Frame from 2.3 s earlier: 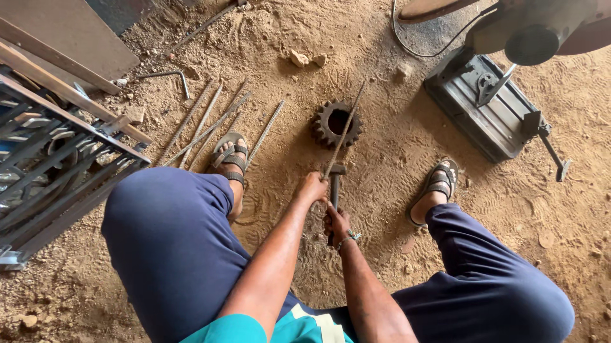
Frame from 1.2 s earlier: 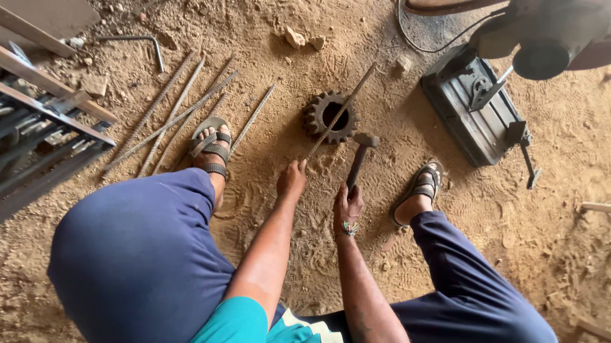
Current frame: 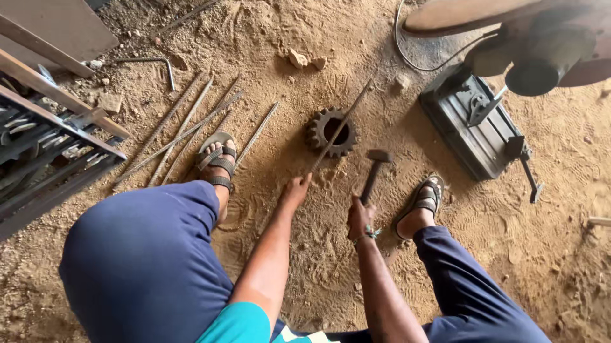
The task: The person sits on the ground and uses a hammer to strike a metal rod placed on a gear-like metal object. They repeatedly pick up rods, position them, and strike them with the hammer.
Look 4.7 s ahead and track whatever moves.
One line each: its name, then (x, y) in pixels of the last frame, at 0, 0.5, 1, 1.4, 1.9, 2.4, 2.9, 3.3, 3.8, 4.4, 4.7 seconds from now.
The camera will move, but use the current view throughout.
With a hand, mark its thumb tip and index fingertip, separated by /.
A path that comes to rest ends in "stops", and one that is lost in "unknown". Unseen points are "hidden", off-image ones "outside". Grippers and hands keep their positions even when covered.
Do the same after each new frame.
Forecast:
ribbed steel rod: (339, 130) (341, 128) (332, 136) (330, 138) (338, 127) (279, 125) (330, 137) (383, 157) (386, 163) (339, 154) (337, 146)
hammer: (369, 182) (514, 238) (417, 175) (363, 182) (560, 282) (394, 194) (346, 214) (338, 222) (330, 238) (339, 214) (339, 216)
left hand: (306, 177)/(304, 186) (306, 176)/(303, 190) (300, 186)/(301, 175) (309, 180)/(307, 188) (310, 172)/(307, 183) (283, 171)/(280, 186) (326, 169)/(331, 184) (375, 171)/(375, 186) (378, 180)/(378, 198) (328, 193)/(328, 209) (320, 193)/(322, 207)
right hand: (353, 196)/(354, 204) (457, 172)/(440, 172) (388, 180)/(389, 193) (344, 199)/(347, 208) (496, 192)/(486, 193) (370, 201)/(372, 214) (330, 217)/(335, 224) (327, 219)/(327, 230) (326, 216)/(325, 225) (324, 219)/(327, 226) (324, 220)/(329, 228)

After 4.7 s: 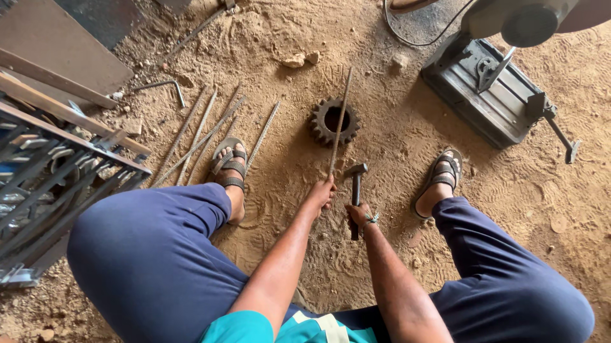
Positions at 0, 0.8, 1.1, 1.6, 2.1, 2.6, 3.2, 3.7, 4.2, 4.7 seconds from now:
ribbed steel rod: (339, 129) (349, 126) (348, 126) (339, 132) (337, 119) (339, 102) (340, 102) (347, 108) (341, 112) (343, 112)
hammer: (356, 197) (355, 199) (355, 198) (358, 196) (358, 196) (363, 174) (370, 134) (380, 156) (362, 158) (452, 135)
left hand: (331, 177)/(336, 190) (359, 147)/(358, 159) (359, 143)/(358, 156) (343, 176)/(335, 183) (329, 183)/(325, 185) (328, 164)/(324, 165) (328, 162)/(328, 169) (328, 161)/(328, 173) (314, 166)/(310, 167) (313, 167)/(310, 170)
right hand: (342, 203)/(348, 211) (341, 206)/(346, 210) (342, 205)/(351, 207) (345, 204)/(351, 209) (347, 205)/(352, 211) (350, 183)/(355, 190) (358, 141)/(362, 149) (366, 170)/(368, 177) (353, 175)/(355, 178) (408, 120)/(405, 124)

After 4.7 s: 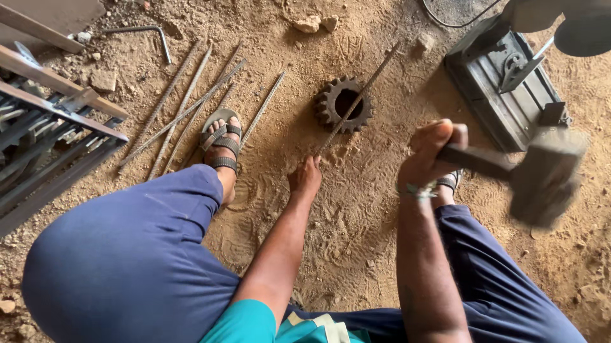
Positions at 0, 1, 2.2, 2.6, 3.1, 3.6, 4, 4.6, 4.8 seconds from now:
ribbed steel rod: (356, 102) (353, 97) (355, 126) (358, 132) (356, 130) (355, 143) (392, 115) (357, 190) (358, 192)
hammer: (487, 164) (552, 161) (356, 166) (355, 166) (357, 168) (364, 165) (389, 156) (405, 151) (419, 150)
left hand: (314, 160)/(310, 160) (314, 157)/(310, 166) (349, 145)/(354, 161) (351, 151)/(359, 167) (349, 158)/(354, 172) (352, 200)/(346, 206) (354, 209)/(345, 204) (380, 170)/(377, 189) (381, 186)/(381, 200)
right hand: (439, 137)/(434, 139) (413, 144)/(411, 151) (346, 175)/(346, 184) (346, 177)/(345, 181) (346, 177)/(345, 182) (356, 172)/(351, 174) (383, 155)/(369, 156) (395, 161)/(386, 161) (405, 160)/(395, 160)

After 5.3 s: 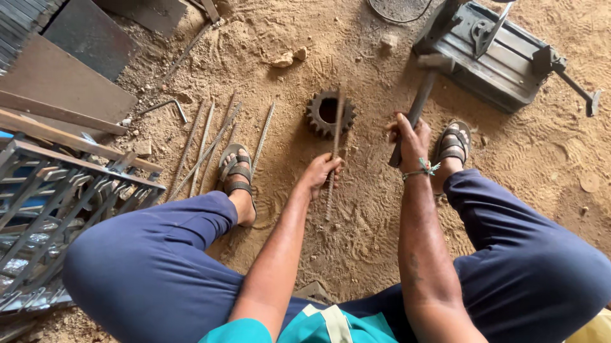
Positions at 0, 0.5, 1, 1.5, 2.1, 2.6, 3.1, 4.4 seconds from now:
ribbed steel rod: (335, 152) (328, 142) (333, 131) (331, 127) (321, 134) (322, 129) (330, 115) (330, 115)
hammer: (416, 108) (362, 139) (348, 153) (347, 153) (348, 153) (349, 150) (350, 150) (483, 94)
left hand: (340, 160)/(341, 163) (329, 148)/(337, 151) (340, 135)/(342, 138) (338, 133)/(339, 132) (324, 153)/(326, 147) (320, 166)/(328, 169) (320, 169)/(324, 175) (317, 166)/(321, 176)
right hand: (399, 115)/(395, 113) (355, 151)/(356, 149) (342, 158)/(341, 161) (340, 157)/(341, 164) (342, 159)/(341, 165) (340, 159)/(345, 163) (342, 169)/(349, 169) (385, 108)/(386, 113)

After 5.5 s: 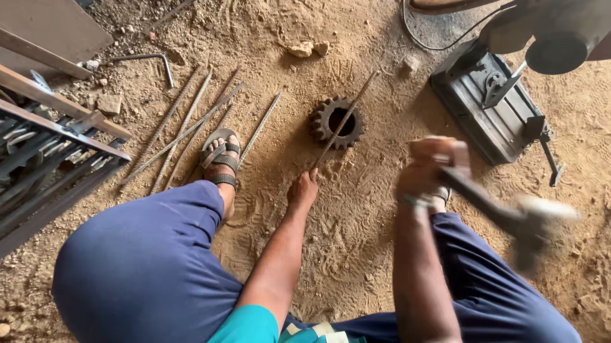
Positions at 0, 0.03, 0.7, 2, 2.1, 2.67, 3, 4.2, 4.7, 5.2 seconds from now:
ribbed steel rod: (343, 123) (343, 123) (335, 122) (346, 138) (346, 139) (347, 138) (340, 129) (348, 102) (351, 94) (351, 93)
hammer: (482, 202) (457, 194) (356, 169) (343, 186) (343, 187) (342, 186) (343, 185) (358, 176) (352, 148) (464, 140)
left hand: (313, 170)/(310, 181) (313, 171)/(310, 181) (315, 172)/(316, 180) (339, 152)/(357, 164) (339, 152)/(358, 164) (342, 153)/(361, 165) (326, 177)/(332, 181) (317, 164)/(311, 170) (315, 156)/(310, 160) (313, 154)/(311, 163)
right hand: (417, 144)/(411, 152) (398, 144)/(396, 152) (343, 180)/(346, 189) (332, 198)/(335, 202) (332, 198)/(334, 203) (332, 197)/(333, 203) (332, 198)/(335, 202) (348, 188)/(346, 197) (348, 166)/(347, 172) (415, 146)/(400, 148)

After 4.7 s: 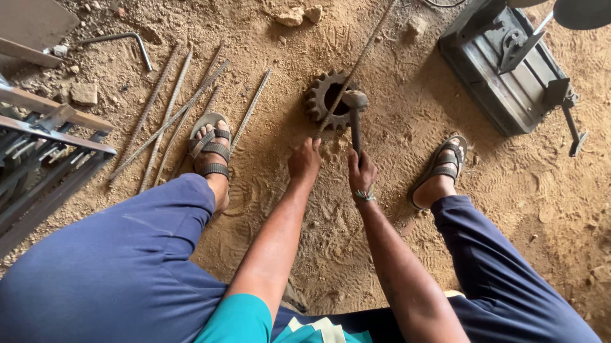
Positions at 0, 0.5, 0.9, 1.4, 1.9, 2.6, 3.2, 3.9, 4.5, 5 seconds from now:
ribbed steel rod: (353, 71) (354, 70) (342, 64) (340, 74) (349, 103) (358, 102) (357, 97) (336, 98) (327, 105) (325, 98)
hammer: (356, 131) (487, 126) (363, 106) (356, 147) (353, 146) (354, 150) (350, 154) (349, 148) stops
left hand: (317, 142)/(312, 146) (315, 140)/(312, 150) (314, 140)/(310, 147) (320, 146)/(317, 153) (353, 140)/(352, 155) (352, 135)/(361, 143) (349, 126)/(364, 133) (326, 161)/(327, 163) (312, 180)/(308, 180) (310, 172)/(310, 167)
right hand: (353, 151)/(352, 157) (429, 134)/(411, 136) (360, 146)/(359, 146) (357, 164)/(351, 178) (351, 160)/(347, 177) (350, 162)/(345, 181) stops

